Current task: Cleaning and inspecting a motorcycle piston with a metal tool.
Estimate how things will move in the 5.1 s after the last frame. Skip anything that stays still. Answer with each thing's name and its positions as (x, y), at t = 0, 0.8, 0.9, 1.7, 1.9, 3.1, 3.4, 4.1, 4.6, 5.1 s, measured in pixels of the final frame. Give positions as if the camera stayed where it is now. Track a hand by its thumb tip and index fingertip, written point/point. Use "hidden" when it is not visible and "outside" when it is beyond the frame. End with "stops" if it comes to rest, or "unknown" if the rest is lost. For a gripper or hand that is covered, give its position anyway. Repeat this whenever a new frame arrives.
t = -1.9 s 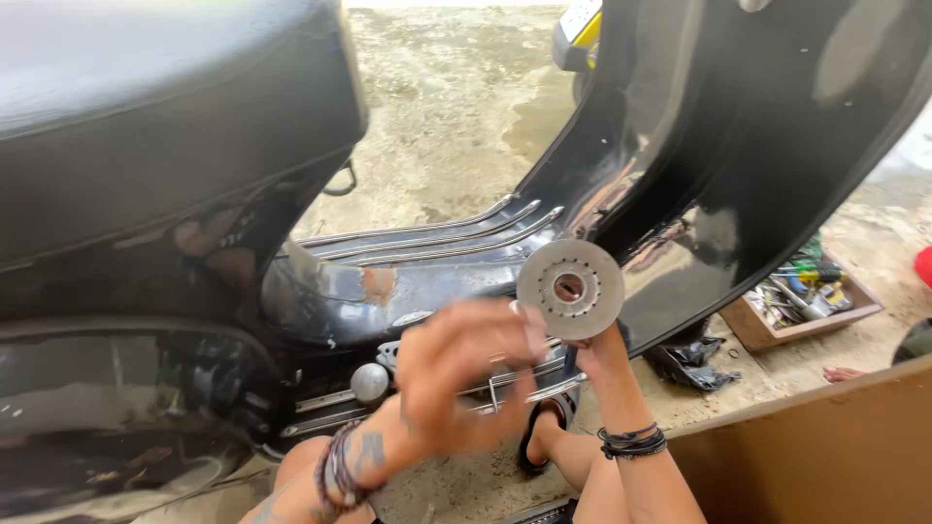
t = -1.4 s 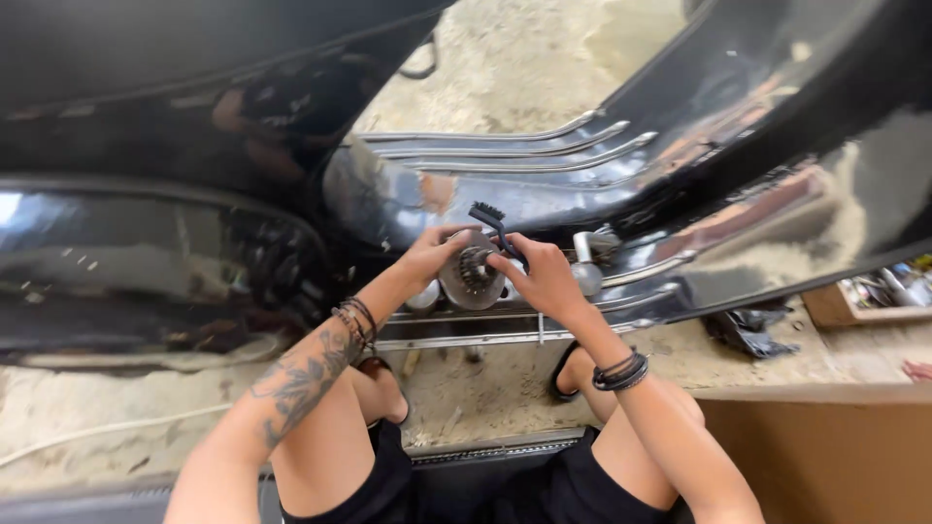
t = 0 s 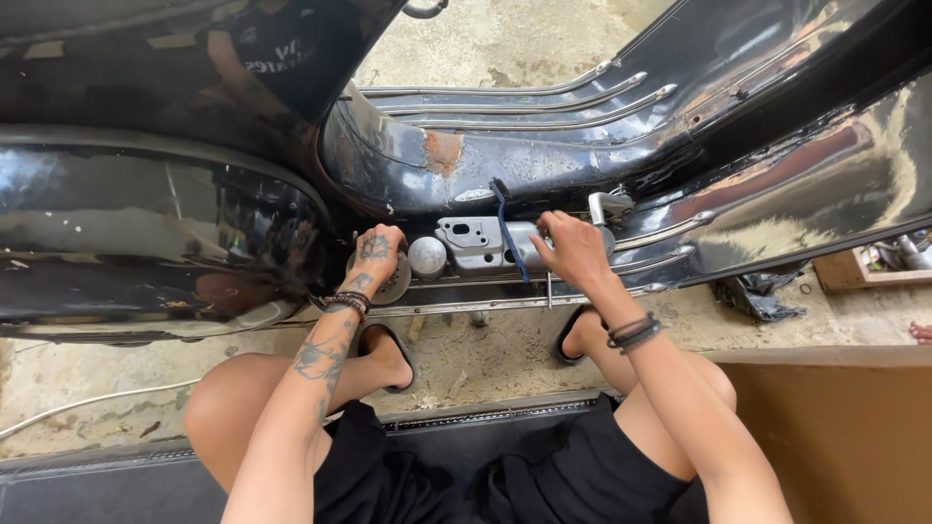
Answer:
silver motorcycle piston: (427, 258) (434, 257) (437, 260) (578, 224) (592, 185) (446, 94) (513, 107) (451, 146) (437, 105) (492, 105)
long thin metal scraping rod: (549, 288) (556, 274) (562, 280) (788, 122) (722, 205) (627, 249) (659, 253) (596, 220) (634, 170) (640, 250)
left hand: (399, 250)/(401, 247) (427, 278)/(426, 229) (429, 281)/(428, 221) (546, 205)/(566, 135) (560, 123)/(595, 147) (484, 193)/(540, 157) (516, 212)/(563, 165) (422, 188)/(514, 177) (442, 186)/(514, 135) (501, 196)/(543, 161)
right hand: (533, 239)/(541, 229) (544, 288)/(556, 251) (544, 289)/(552, 270) (732, 182)/(711, 148) (733, 170)/(675, 169) (586, 243)/(582, 231) (610, 233)/(615, 230) (557, 224)/(562, 190) (593, 183)/(571, 186) (572, 245)/(562, 237)

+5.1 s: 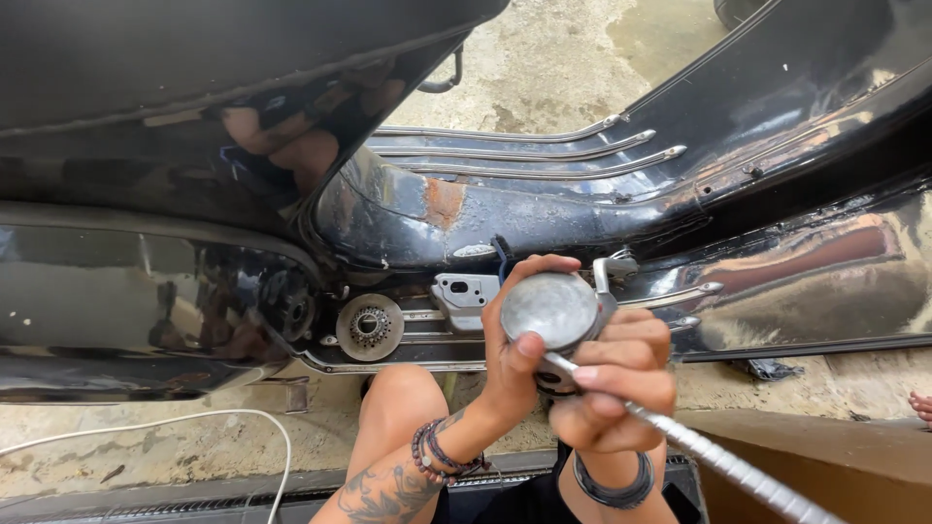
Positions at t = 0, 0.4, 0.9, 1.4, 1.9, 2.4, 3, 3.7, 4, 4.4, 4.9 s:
silver motorcycle piston: (550, 325) (552, 323) (542, 330) (572, 340) (599, 326) (568, 349) (550, 364) (620, 378) (664, 366) (638, 324) (585, 334)
long thin metal scraping rod: (699, 444) (761, 420) (736, 338) (788, 381) (827, 373) (786, 362) (767, 352) (837, 378) (888, 396) (849, 343) (806, 368)
left hand: (530, 339)/(570, 272) (505, 324)/(562, 268) (505, 332)/(559, 254) (529, 325)/(594, 235) (525, 279)/(614, 274) (534, 314)/(585, 269) (510, 329)/(574, 249) (584, 398)/(638, 265) (634, 390)/(669, 328) (598, 278)/(661, 256) (563, 301)/(600, 280)
right hand: (611, 406)/(594, 378) (643, 363)/(619, 346) (657, 321)/(623, 322) (686, 357)/(649, 349) (713, 341)/(675, 340) (678, 362)/(638, 359) (667, 351)/(633, 356) (754, 371)/(716, 373) (799, 371)/(753, 369) (775, 325)/(729, 324) (700, 332)/(663, 330)

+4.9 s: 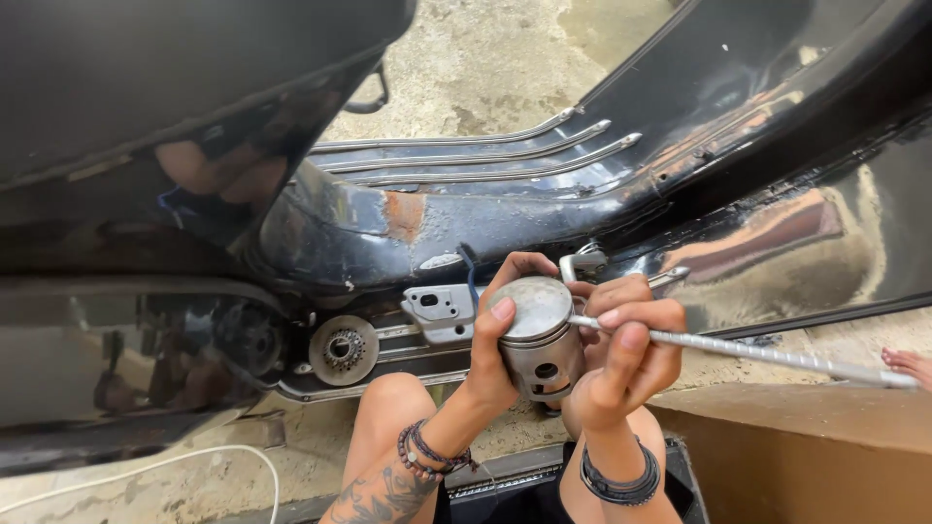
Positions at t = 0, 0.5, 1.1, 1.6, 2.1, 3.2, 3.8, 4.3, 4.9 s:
silver motorcycle piston: (537, 336) (500, 340) (532, 327) (534, 334) (546, 344) (514, 338) (523, 364) (529, 367) (539, 344)
long thin metal scraping rod: (743, 351) (691, 397) (734, 362) (727, 342) (744, 375) (684, 424) (712, 373) (721, 349) (726, 350)
left hand: (509, 306)/(550, 279) (468, 318)/(518, 294) (476, 291)/(531, 234) (471, 295)/(556, 252) (495, 295)/(572, 277) (495, 326)/(518, 271) (500, 352)/(529, 268) (504, 338)/(538, 267) (542, 378)/(578, 267)
right hand: (641, 325)/(610, 324) (579, 369)/(562, 356) (630, 342)/(600, 341) (667, 321)/(644, 304) (670, 349)/(645, 335) (599, 374)/(585, 351) (636, 379)/(603, 371) (645, 357)/(614, 361) (657, 336)/(625, 340)

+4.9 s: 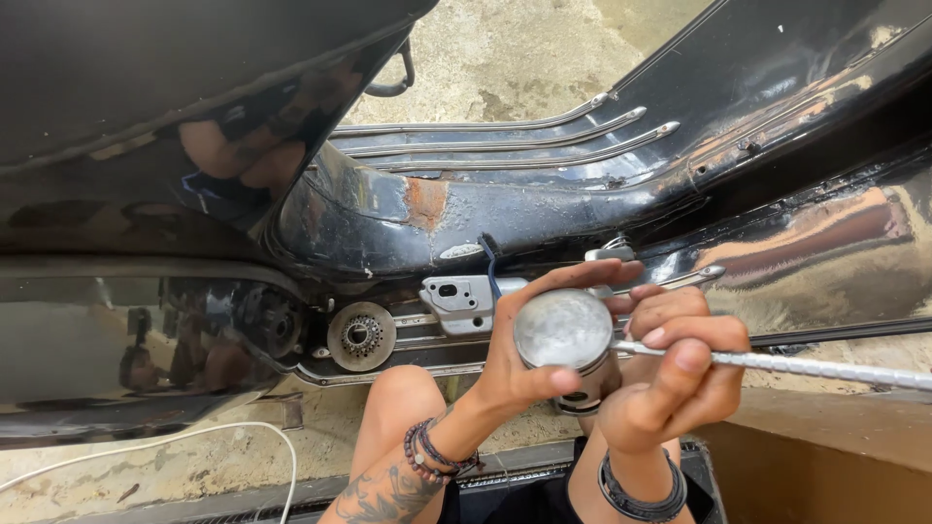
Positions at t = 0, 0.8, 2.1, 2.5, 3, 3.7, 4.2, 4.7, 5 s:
silver motorcycle piston: (566, 346) (571, 352) (548, 350) (548, 361) (554, 348) (553, 344) (553, 335) stops
long thin metal scraping rod: (776, 364) (777, 372) (755, 395) (739, 390) (756, 380) (739, 385) (731, 390) (699, 384) (708, 366)
left hand: (569, 384)/(612, 265) (500, 312)/(613, 264) (501, 295)/(576, 258) (506, 314)/(590, 275) (498, 266)/(586, 263) (520, 332)/(587, 265) (545, 329)/(582, 271) (540, 307)/(587, 265) (524, 297)/(587, 263)
right hand: (697, 345)/(659, 346) (730, 354)/(692, 338) (701, 372)/(672, 351) (678, 377)/(649, 359) (715, 357)/(687, 346) (674, 352)/(656, 339) (674, 359)/(651, 346) (649, 367)/(621, 352) (675, 342)/(642, 337)

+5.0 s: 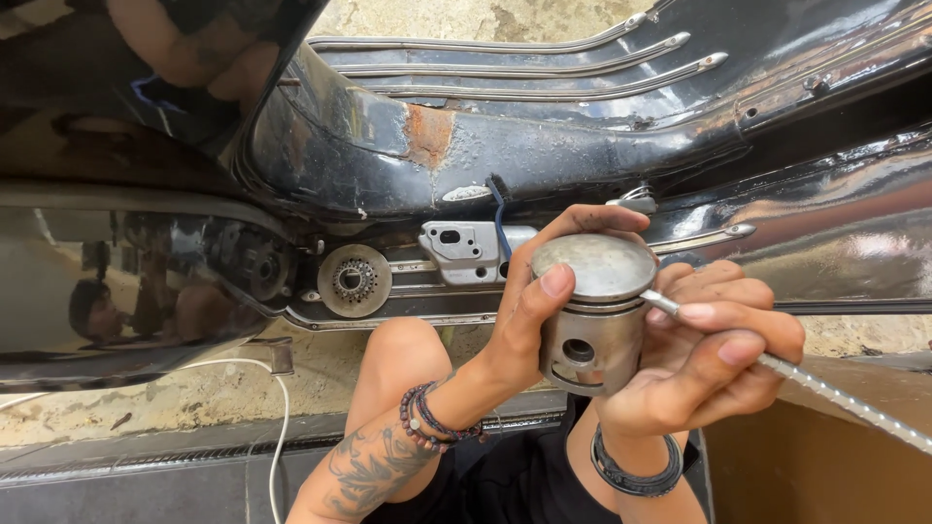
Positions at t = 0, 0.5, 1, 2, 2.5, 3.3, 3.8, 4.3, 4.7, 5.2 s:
silver motorcycle piston: (593, 310) (595, 310) (588, 315) (573, 303) (571, 297) (557, 304) (556, 293) (559, 296) (562, 296) (556, 274)
long thin metal scraping rod: (791, 371) (771, 384) (769, 376) (759, 368) (773, 348) (741, 423) (635, 423) (755, 391) (750, 378) (662, 385)
left hand: (563, 272)/(635, 227) (559, 254)/(639, 226) (554, 259)/(635, 221) (529, 257)/(603, 200) (529, 264)/(592, 169) (528, 281)/(588, 184) (516, 249)/(580, 187) (522, 241)/(584, 193) (543, 249)/(584, 202) (527, 226)/(574, 192)
right hand: (753, 340)/(699, 323) (715, 360)/(668, 333) (726, 355)/(677, 336) (718, 336)/(680, 310) (714, 321)/(667, 313) (678, 385)/(646, 347) (601, 373)/(571, 332) (686, 347)/(643, 312) (688, 330)/(644, 308) (614, 309)/(602, 273)

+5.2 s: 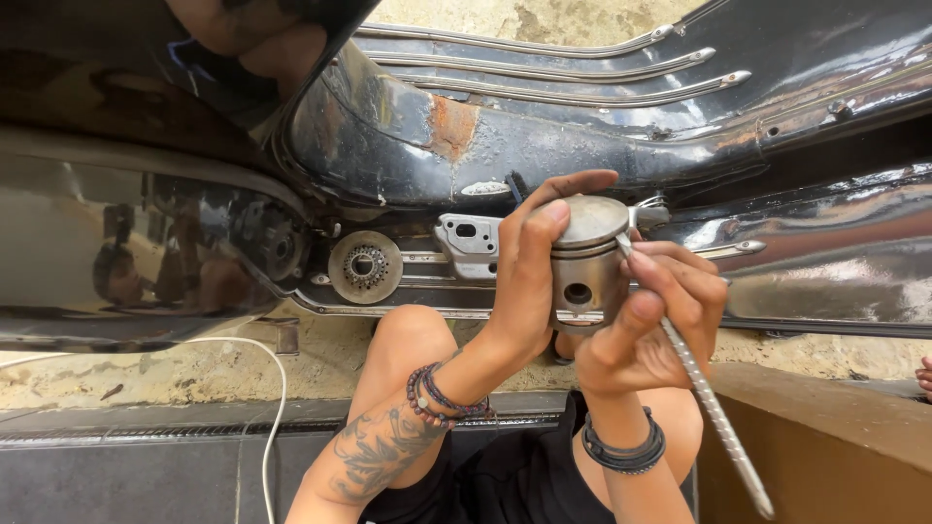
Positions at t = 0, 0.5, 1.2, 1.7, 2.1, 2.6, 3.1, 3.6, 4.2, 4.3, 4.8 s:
small blue-handled brush: (517, 189) (517, 189) (517, 189) (517, 189) (517, 189) (517, 189) (541, 273) (518, 270) (511, 263) (509, 262) (498, 243)
silver motorcycle piston: (587, 262) (588, 267) (607, 275) (592, 271) (536, 225) (549, 299) (534, 306) (533, 307) (534, 307) (535, 307) (537, 279)
long thin metal scraping rod: (695, 374) (796, 312) (786, 285) (830, 300) (734, 312) (607, 332) (586, 333) (592, 334) (594, 339) (598, 332) (563, 316)
left hand: (564, 211)/(611, 183) (566, 205)/(618, 191) (599, 259)/(635, 219) (555, 224)/(618, 199) (506, 169)/(559, 177) (551, 324)/(565, 257) (536, 324)/(553, 259) (536, 322)/(553, 258) (535, 325)/(553, 259) (536, 325)/(552, 259) (557, 305)/(550, 249)
right hand: (652, 296)/(638, 263) (753, 261)/(725, 234) (743, 262)/(714, 273) (779, 239)/(747, 223) (696, 252)/(701, 225) (595, 311)/(598, 296) (575, 310)/(580, 293) (584, 311)/(581, 294) (584, 312)/(579, 297) (594, 307)/(590, 289) (540, 303)/(552, 289)

